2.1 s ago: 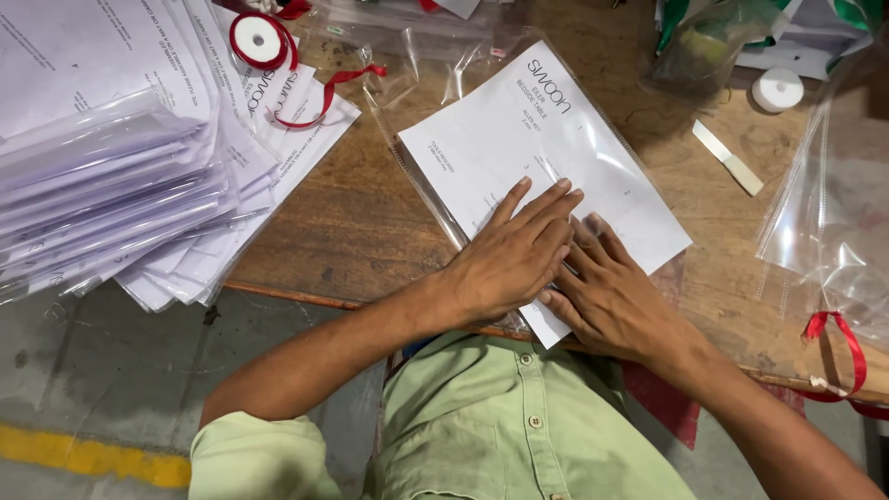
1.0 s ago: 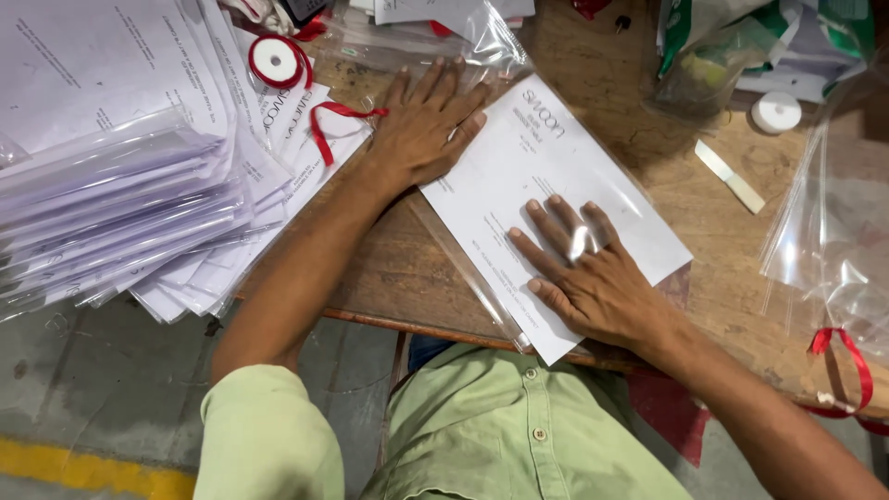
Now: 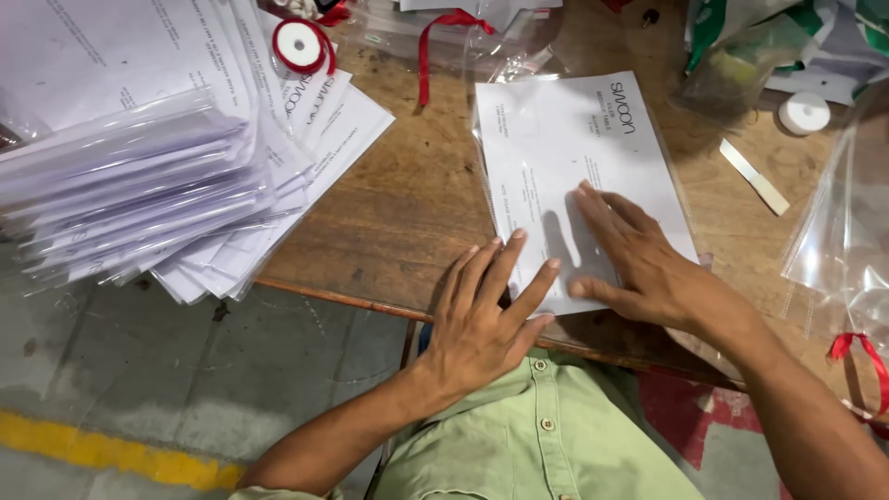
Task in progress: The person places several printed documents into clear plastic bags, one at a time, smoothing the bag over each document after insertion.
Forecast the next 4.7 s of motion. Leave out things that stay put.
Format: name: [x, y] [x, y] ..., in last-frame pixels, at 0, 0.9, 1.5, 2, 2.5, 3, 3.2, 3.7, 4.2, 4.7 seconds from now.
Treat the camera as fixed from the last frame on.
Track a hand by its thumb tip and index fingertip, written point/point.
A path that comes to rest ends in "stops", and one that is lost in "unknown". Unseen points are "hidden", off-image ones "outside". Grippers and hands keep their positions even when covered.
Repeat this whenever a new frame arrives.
white printed SWOON instruction sheet: [581, 192] [575, 146] [575, 164] [570, 153] [580, 161] [580, 195] [574, 185] [584, 183] [595, 202] [583, 190]
clear plastic bag: [572, 169] [568, 133] [575, 150] [571, 146] [579, 155] [580, 180] [575, 172] [584, 176] [593, 189] [587, 187]
short red ribbon piece: [433, 24] [451, 32] [453, 32] [449, 30] [463, 20] [472, 26] [459, 28] [458, 27] [461, 27] [445, 33]
left hand: [545, 322]/[546, 261] [576, 313]/[580, 285] [594, 344]/[552, 300] [608, 362]/[565, 280] [606, 364]/[566, 285] [589, 379]/[570, 338] [590, 373]/[577, 338] stops
right hand: [578, 290]/[588, 199] [606, 254]/[587, 195] [577, 279]/[559, 223] [566, 241]/[545, 195] [560, 230]/[551, 177] [552, 249]/[559, 188] [531, 225]/[550, 163] [532, 236]/[544, 179] [533, 233]/[562, 170] [509, 130]/[524, 87]

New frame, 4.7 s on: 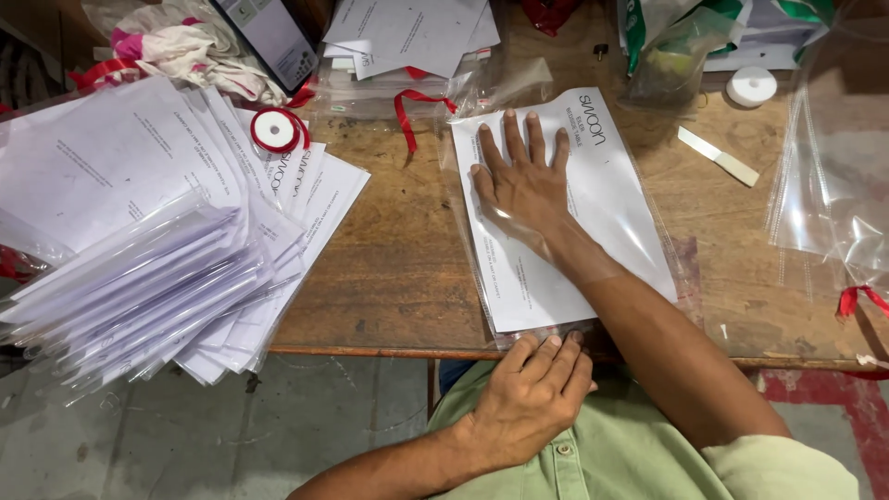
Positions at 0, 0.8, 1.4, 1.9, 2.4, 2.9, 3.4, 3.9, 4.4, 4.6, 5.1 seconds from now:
white printed SWOON instruction sheet: [560, 210] [548, 194] [551, 178] [575, 194] [581, 211] [582, 195] [574, 199] [601, 214] [586, 191] stops
clear plastic bag: [558, 208] [551, 202] [556, 199] [580, 215] [593, 227] [592, 213] [582, 214] [606, 222] [588, 205] stops
short red ribbon piece: [403, 97] [393, 97] [394, 104] [415, 110] [445, 137] [442, 134] [375, 113] [407, 137] [418, 122] [426, 116] [430, 118]
left hand: [592, 384]/[578, 356] [590, 380]/[576, 352] [585, 379]/[575, 355] [546, 293]/[549, 277] [443, 109]/[431, 105] [447, 117]/[442, 109] [455, 115]/[450, 115] [652, 432]/[649, 393] [556, 342]/[557, 325] [568, 370]/[567, 360] [652, 435]/[632, 338]
right hand: [478, 169]/[486, 127] [455, 166]/[464, 120] [457, 153]/[466, 107] [483, 165]/[487, 109] [484, 180]/[480, 136] [484, 183]/[483, 141] [470, 168]/[466, 129] [502, 185]/[523, 143] [524, 196]/[548, 150] [523, 205]/[532, 160] [519, 210]/[526, 164]

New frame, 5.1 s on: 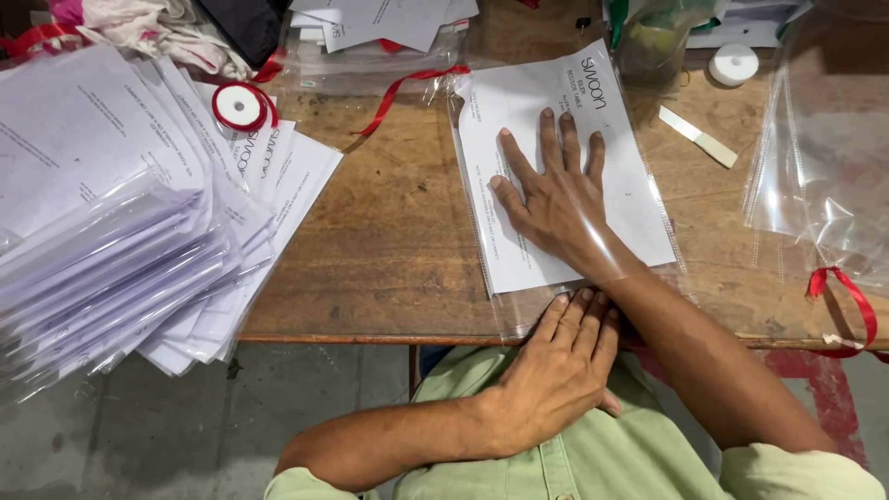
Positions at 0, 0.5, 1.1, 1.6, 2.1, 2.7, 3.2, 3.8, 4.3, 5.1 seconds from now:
white printed SWOON instruction sheet: [561, 169] [566, 177] [567, 160] [555, 167] [556, 156] [564, 148] [553, 169] [545, 158] [545, 164] [549, 166]
clear plastic bag: [567, 186] [570, 193] [572, 181] [562, 186] [563, 181] [571, 173] [554, 194] [547, 185] [547, 189] [551, 193]
short red ribbon piece: [400, 82] [407, 86] [404, 82] [398, 82] [397, 81] [401, 84] [401, 84] [380, 95] [351, 98] [367, 87]
left hand: [622, 406]/[605, 313] [620, 416]/[600, 322] [626, 410]/[606, 321] [616, 410]/[599, 325] [617, 414]/[601, 330] [602, 413]/[582, 377] [552, 166]/[539, 109] [462, 112]/[460, 80] [458, 79]/[455, 66] [458, 77]/[446, 53]
right hand: [495, 184]/[502, 137] [503, 192]/[509, 141] [496, 181]/[503, 123] [504, 221]/[514, 165] [514, 223]/[517, 169] [537, 293]/[547, 223] [554, 191]/[567, 136] [560, 195]/[568, 142] [561, 197]/[569, 146] [563, 200]/[569, 149]

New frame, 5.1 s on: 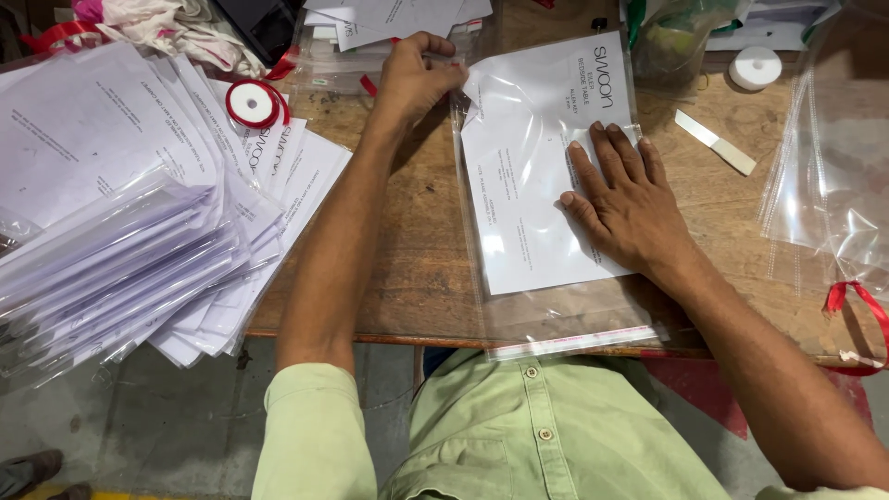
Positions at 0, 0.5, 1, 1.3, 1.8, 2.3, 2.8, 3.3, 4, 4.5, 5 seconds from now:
white printed SWOON instruction sheet: [556, 164] [545, 172] [550, 172] [554, 167] [553, 156] [555, 150] [562, 151] [567, 154] [581, 165] [572, 150] [550, 145]
clear plastic bag: [558, 192] [549, 199] [555, 199] [560, 194] [562, 182] [566, 175] [579, 171] [584, 174] [595, 187] [586, 168] [564, 167]
short red ribbon piece: [369, 86] [353, 133] [344, 118] [347, 117] [344, 127] [335, 125] [335, 122] [340, 127] [443, 99] [394, 149] [394, 149]
left hand: [463, 73]/[451, 48] [451, 93]/[425, 55] [442, 97]/[432, 91] [444, 95]/[427, 106] [439, 100]/[426, 85] [433, 99]/[419, 86] [427, 102]/[424, 94] [427, 101]/[402, 81] [494, 150]/[504, 111] [631, 426]/[660, 358] [614, 378]/[636, 336]
right hand: [569, 200]/[577, 146] [587, 204]/[588, 150] [591, 371]/[587, 331] [575, 365]/[575, 323] [564, 363]/[590, 312] [565, 356]/[576, 281] [578, 281]/[569, 225] [581, 276]/[583, 220] [570, 268]/[558, 213] [545, 213]/[537, 173] [511, 208]/[497, 163]

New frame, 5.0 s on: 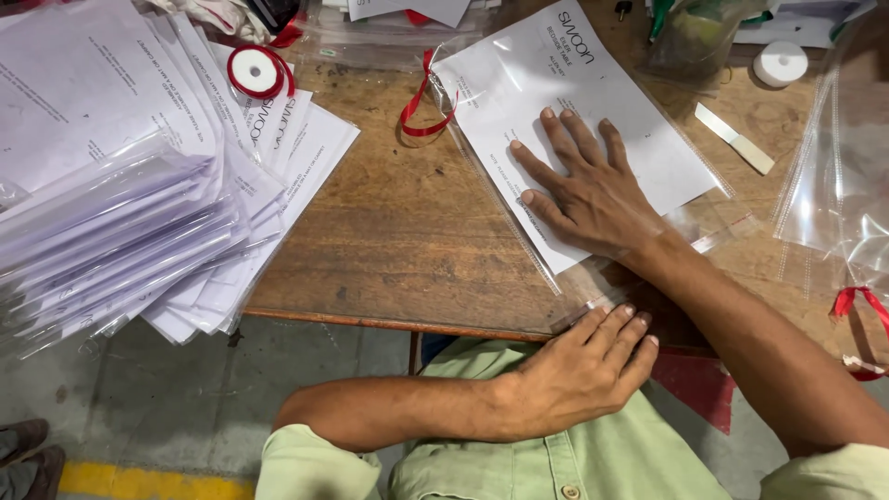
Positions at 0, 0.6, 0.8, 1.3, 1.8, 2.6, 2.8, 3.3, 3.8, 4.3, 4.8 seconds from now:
white printed SWOON instruction sheet: [572, 132] [566, 123] [559, 117] [554, 116] [584, 153] [581, 147] [577, 146] [590, 144] [582, 149] [566, 193] [562, 183]
clear plastic bag: [586, 156] [583, 148] [575, 141] [570, 141] [591, 180] [589, 175] [585, 174] [599, 172] [589, 175] [568, 223] [567, 208]
short red ribbon piece: [407, 122] [406, 120] [400, 117] [400, 113] [442, 98] [438, 97] [435, 100] [448, 100] [444, 113] [444, 113] [438, 97]
left hand: [622, 374]/[648, 333] [622, 372]/[648, 333] [614, 373]/[645, 335] [630, 402]/[641, 342] [630, 408]/[627, 347] [628, 411]/[624, 345] [634, 408]/[622, 346] [617, 408]/[634, 349] [630, 415]/[641, 349] [581, 210]/[569, 219] [518, 110]/[495, 48]
right hand: [528, 195]/[515, 149] [523, 191]/[513, 143] [515, 184]/[504, 136] [510, 181]/[501, 134] [521, 188]/[541, 130] [498, 111]/[508, 64] [493, 115]/[501, 68] [506, 110]/[516, 65] [505, 177]/[531, 121] [617, 188]/[607, 184] [569, 129]/[583, 79]

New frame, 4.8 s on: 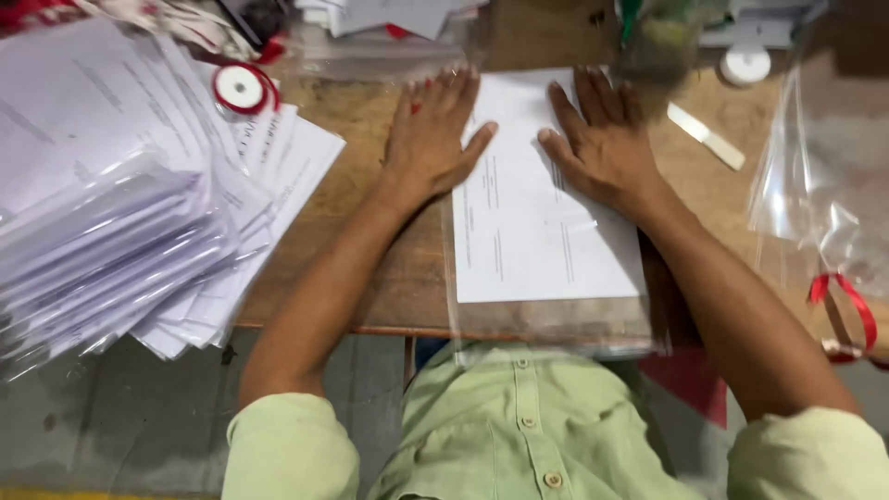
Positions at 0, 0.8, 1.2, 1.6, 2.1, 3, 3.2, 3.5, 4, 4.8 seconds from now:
white printed SWOON instruction sheet: [542, 186] [533, 189] [529, 80] [533, 126] [526, 126] [521, 140] [511, 130] [498, 155] [500, 186] [507, 202]
clear plastic bag: [547, 211] [536, 216] [539, 111] [540, 148] [527, 149] [524, 163] [515, 154] [502, 178] [501, 204] [506, 204]
short red ribbon piece: [415, 107] [393, 122] [393, 29] hidden hidden hidden hidden hidden hidden hidden
left hand: [495, 118]/[471, 59] [507, 147]/[496, 92] [488, 203]/[497, 159] [480, 205]/[484, 168] [480, 205]/[481, 168] [471, 218]/[478, 182] [466, 280]/[474, 205] [449, 369]/[454, 265] [421, 317]/[425, 301] [427, 292]/[411, 292]
right hand: [546, 134]/[558, 86] [560, 100]/[551, 51] [558, 34]/[554, 35] [498, 267]/[483, 251] [511, 304]/[499, 302] [878, 460]/[813, 456] unknown

